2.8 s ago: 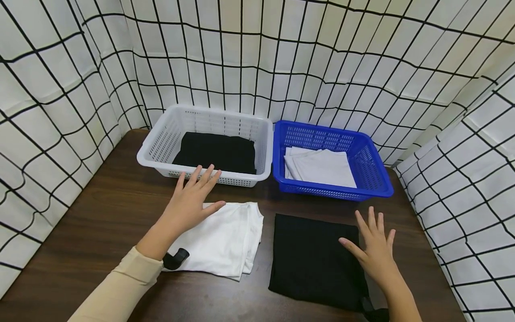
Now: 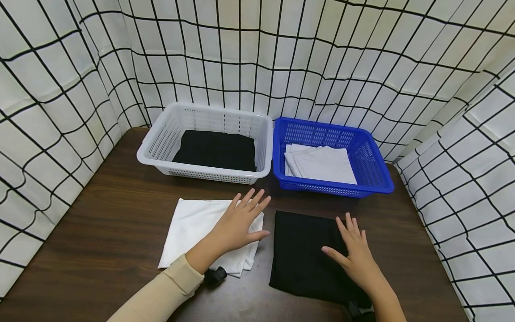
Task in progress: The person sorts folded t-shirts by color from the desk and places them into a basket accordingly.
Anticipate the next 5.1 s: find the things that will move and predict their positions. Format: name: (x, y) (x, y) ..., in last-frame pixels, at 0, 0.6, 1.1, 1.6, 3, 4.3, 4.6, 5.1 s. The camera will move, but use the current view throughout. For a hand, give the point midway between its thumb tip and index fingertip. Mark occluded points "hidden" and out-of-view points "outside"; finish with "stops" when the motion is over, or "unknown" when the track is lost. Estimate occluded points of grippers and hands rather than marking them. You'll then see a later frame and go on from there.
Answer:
left hand: (260, 214) (268, 226) (270, 232) (269, 234) (270, 227) (275, 228) (277, 228) (280, 232)
right hand: (319, 230) (322, 235) (330, 244) (335, 248) (342, 242) (341, 238) (337, 241) (337, 243)

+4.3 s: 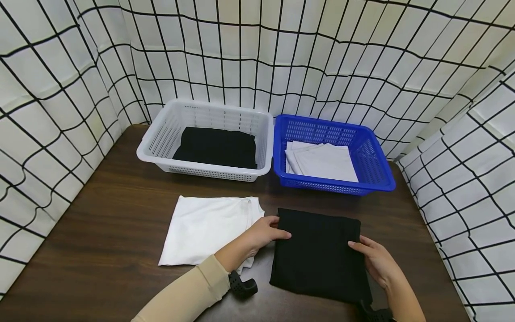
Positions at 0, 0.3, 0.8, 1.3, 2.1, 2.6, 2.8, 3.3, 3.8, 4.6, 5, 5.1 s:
folded black t-shirt: (319, 254) (320, 254) (320, 255) (317, 257) (310, 248) (304, 239) (302, 236) (290, 224) (283, 216) (276, 203) (273, 193) (272, 191)
left hand: (275, 226) (277, 226) (280, 230) (278, 231) (268, 221) (260, 212) (256, 210) (247, 200) (239, 194) (230, 178) (227, 170) (226, 168)
right hand: (341, 237) (337, 239) (338, 241) (339, 243) (335, 230) (327, 221) (325, 219) (316, 208) (311, 201) (305, 187) (303, 178) (302, 176)

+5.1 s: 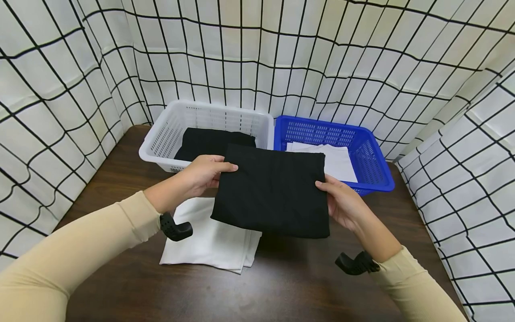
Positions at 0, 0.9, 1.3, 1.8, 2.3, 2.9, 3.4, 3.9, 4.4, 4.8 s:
folded black t-shirt: (272, 191) (256, 170) (247, 159) (238, 149) (233, 141) (223, 130) (222, 123) (221, 125) (220, 132) (222, 137)
left hand: (227, 168) (212, 146) (204, 137) (198, 128) (194, 119) (184, 107) (184, 102) (184, 102) (184, 110) (186, 120)
right hand: (302, 176) (288, 157) (278, 146) (269, 137) (262, 128) (252, 118) (250, 114) (249, 115) (245, 124) (245, 131)

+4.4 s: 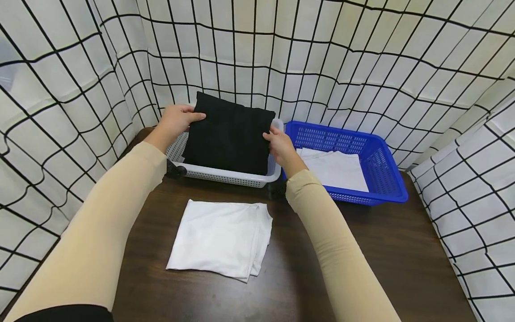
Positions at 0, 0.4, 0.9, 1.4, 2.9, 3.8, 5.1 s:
folded black t-shirt: (230, 136) (231, 141) (230, 144) (229, 150) stops
left hand: (195, 114) (197, 124) (196, 127) (191, 134) (174, 146) (175, 167) (173, 198)
right hand: (255, 128) (255, 136) (253, 138) (252, 141) (279, 165) (281, 193) (272, 220)

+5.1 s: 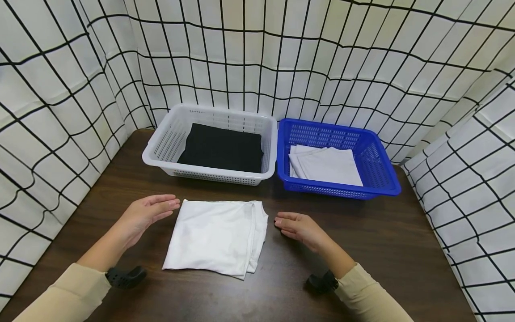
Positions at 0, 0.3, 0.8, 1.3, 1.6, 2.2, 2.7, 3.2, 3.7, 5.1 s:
folded white t-shirt: (217, 237) (217, 237) (217, 237) (217, 237) (217, 237) (217, 237) (217, 236) (217, 236) (217, 237) (244, 224)
left hand: (167, 198) (163, 203) (168, 213) (171, 216) (173, 216) (176, 219) (180, 223) (179, 223) (180, 221) (206, 207)
right hand: (267, 217) (267, 218) (266, 216) (263, 216) (260, 218) (249, 226) (241, 229) (240, 230) (242, 230) (272, 219)

